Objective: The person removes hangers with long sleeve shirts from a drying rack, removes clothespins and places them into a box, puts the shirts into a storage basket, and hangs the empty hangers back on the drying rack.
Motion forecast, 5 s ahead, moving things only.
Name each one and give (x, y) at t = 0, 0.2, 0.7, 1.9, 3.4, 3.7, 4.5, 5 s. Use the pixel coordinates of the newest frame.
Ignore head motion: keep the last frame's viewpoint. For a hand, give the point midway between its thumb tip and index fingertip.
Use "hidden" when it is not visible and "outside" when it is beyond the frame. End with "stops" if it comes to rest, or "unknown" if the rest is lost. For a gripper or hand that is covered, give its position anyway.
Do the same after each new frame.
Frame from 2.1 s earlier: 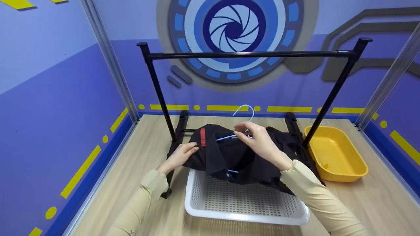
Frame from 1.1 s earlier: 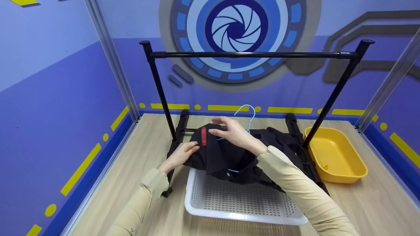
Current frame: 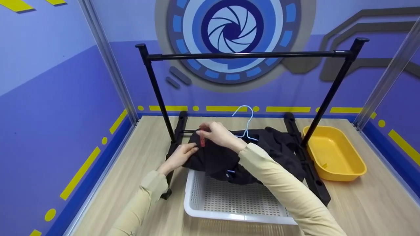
red clothespin: (202, 138) (202, 139) (203, 138) (210, 128) (249, 113) (260, 112) (281, 115) (294, 118)
black long sleeve shirt: (235, 159) (235, 159) (235, 159) (239, 159) (243, 158) stops
right hand: (200, 133) (201, 134) (203, 134) (211, 123) (251, 110) (262, 108) (283, 110) (297, 113)

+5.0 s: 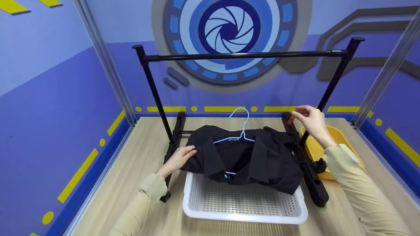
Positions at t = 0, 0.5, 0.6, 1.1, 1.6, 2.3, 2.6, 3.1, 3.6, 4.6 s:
red clothespin: (292, 118) (305, 124) (307, 126) (317, 135) (326, 146) (333, 164) (334, 165) (325, 166) stops
right hand: (295, 113) (309, 117) (311, 119) (319, 129) (327, 142) (332, 163) (332, 166) (333, 167) (334, 165) (320, 150)

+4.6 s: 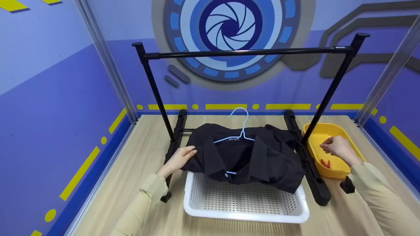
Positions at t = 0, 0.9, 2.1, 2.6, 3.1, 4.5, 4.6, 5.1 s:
light blue wire hanger: (242, 137) (242, 137) (242, 133) (239, 133) (237, 134) (232, 135) (230, 134) (227, 134)
left hand: (196, 156) (197, 156) (201, 149) (207, 147) (213, 143) (217, 140) (215, 139) (210, 140)
right hand: (322, 149) (292, 144) (280, 151) (277, 151) (276, 151) (281, 150) (285, 148) (294, 145)

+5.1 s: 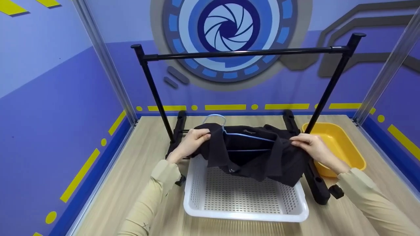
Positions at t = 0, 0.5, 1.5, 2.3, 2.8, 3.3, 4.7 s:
black long sleeve shirt: (247, 155) (249, 154) (249, 153) (250, 153) (247, 151) (245, 145) (245, 149)
light blue wire hanger: (226, 134) (228, 129) (233, 129) (233, 129) (228, 126) (220, 118) (217, 120)
left hand: (209, 140) (212, 136) (218, 134) (218, 133) (214, 129) (209, 126) (207, 130)
right hand: (293, 144) (285, 134) (284, 141) (290, 143) (294, 144) (292, 135) (280, 141)

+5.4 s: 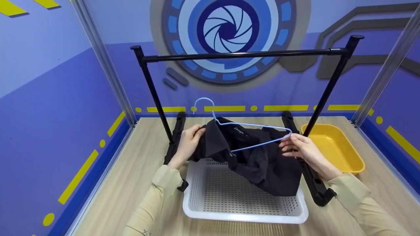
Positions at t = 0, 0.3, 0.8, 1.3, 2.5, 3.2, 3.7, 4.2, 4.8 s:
light blue wire hanger: (219, 125) (219, 125) (220, 126) (221, 127) (225, 131) (227, 131) (235, 129) (245, 127) (253, 125)
right hand: (287, 140) (295, 133) (291, 126) (278, 128) (261, 138) (266, 139) (276, 138) (285, 136) (292, 135)

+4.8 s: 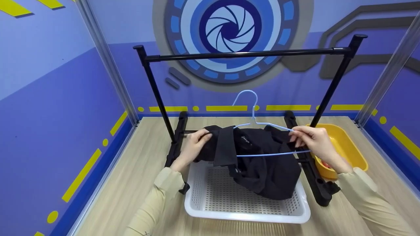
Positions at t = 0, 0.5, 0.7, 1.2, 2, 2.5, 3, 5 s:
light blue wire hanger: (255, 125) (260, 123) (262, 121) (273, 116) (289, 100) stops
left hand: (214, 138) (213, 139) (213, 139) (207, 136) (203, 132) (214, 127) (229, 126) (248, 195)
right hand: (294, 135) (300, 135) (302, 135) (314, 129) (327, 122) (327, 121) (327, 122) (324, 123)

